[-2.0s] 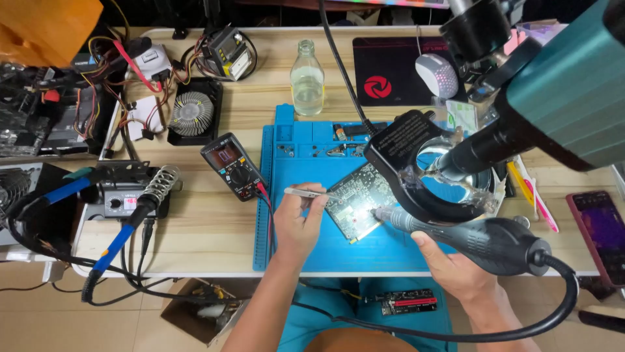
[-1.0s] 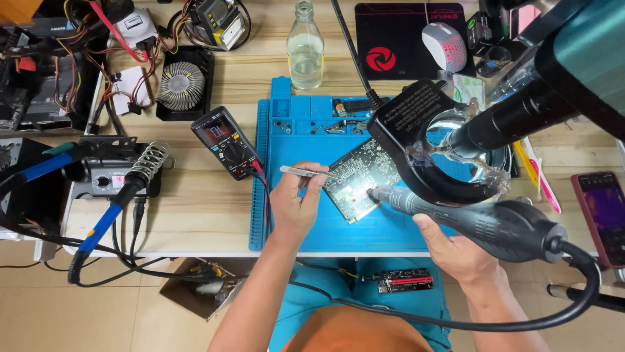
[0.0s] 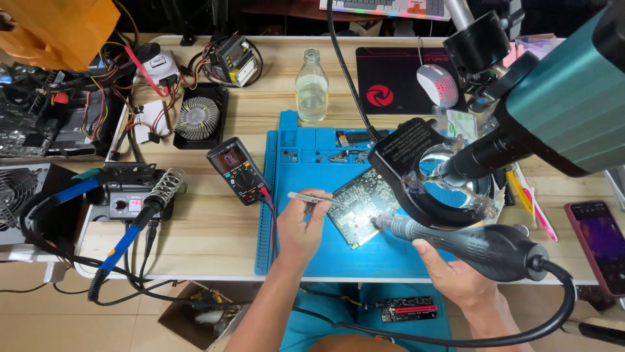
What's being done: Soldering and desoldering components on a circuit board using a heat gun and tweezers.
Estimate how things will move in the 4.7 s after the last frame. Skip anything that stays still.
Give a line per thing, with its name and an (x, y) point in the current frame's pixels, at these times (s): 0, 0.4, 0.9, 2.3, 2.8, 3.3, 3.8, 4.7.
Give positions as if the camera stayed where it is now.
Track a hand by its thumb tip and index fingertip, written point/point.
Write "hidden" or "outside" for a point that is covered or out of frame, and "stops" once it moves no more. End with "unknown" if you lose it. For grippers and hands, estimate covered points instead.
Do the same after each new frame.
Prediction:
right hand: (415, 248)/(438, 225) (415, 247)/(440, 227) (415, 248)/(435, 229) (414, 249)/(437, 228) (414, 247)/(437, 227) (413, 248)/(436, 228) (414, 247)/(437, 229) (417, 232)/(454, 215)

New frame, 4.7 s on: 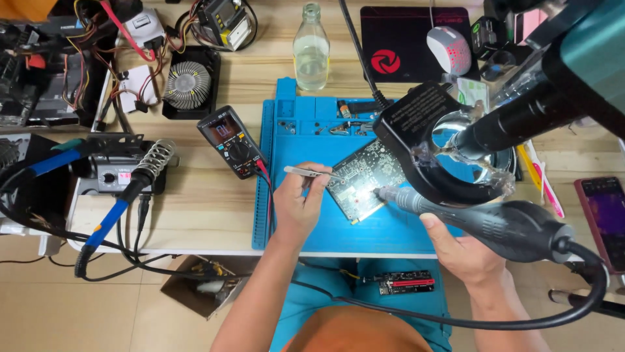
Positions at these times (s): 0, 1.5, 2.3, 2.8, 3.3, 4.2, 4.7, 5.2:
left hand: (322, 175)/(321, 168) (331, 179)/(333, 174) stops
right hand: (423, 208)/(464, 192) (420, 224)/(445, 196) (420, 221)/(445, 198) (419, 222)/(438, 200) (419, 222)/(439, 201) (420, 223)/(440, 201) (421, 224)/(449, 201) (421, 224)/(444, 205)

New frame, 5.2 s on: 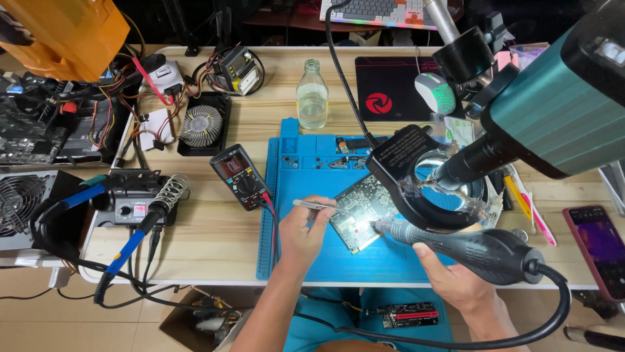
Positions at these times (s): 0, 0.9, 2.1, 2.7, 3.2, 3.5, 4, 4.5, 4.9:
right hand: (415, 251)/(435, 232) (415, 251)/(435, 233) (415, 252)/(435, 241) (416, 251)/(434, 242) (417, 249)/(437, 239) (420, 234)/(447, 216) (420, 232)/(449, 216) (421, 248)/(448, 224) (421, 249)/(445, 230)

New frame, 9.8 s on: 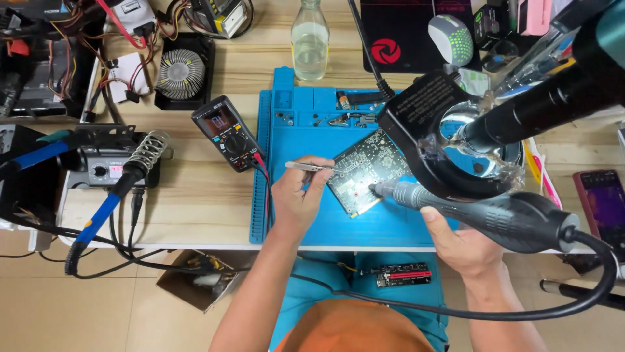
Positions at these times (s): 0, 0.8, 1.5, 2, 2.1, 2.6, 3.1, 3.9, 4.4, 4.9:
right hand: (424, 206)/(456, 186) (424, 204)/(458, 182) (427, 213)/(458, 190) (426, 214)/(453, 192) (425, 214)/(452, 192) (425, 214)/(452, 191) (425, 213)/(452, 193) (424, 215)/(445, 196) stops

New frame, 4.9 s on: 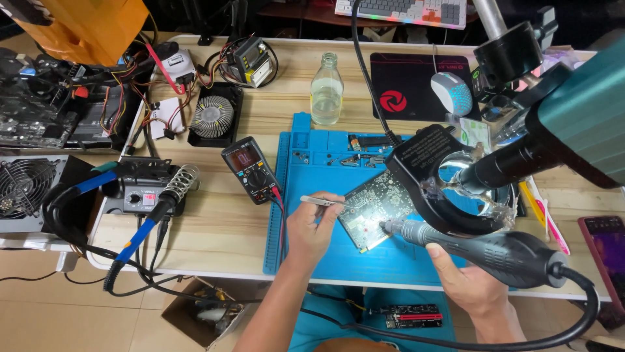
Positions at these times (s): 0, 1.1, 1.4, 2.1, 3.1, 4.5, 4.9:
right hand: (429, 249)/(450, 231) (432, 246)/(454, 220) (433, 248)/(460, 221) (433, 249)/(460, 230) (432, 250)/(458, 230) (430, 250)/(455, 228) (429, 250)/(453, 229)

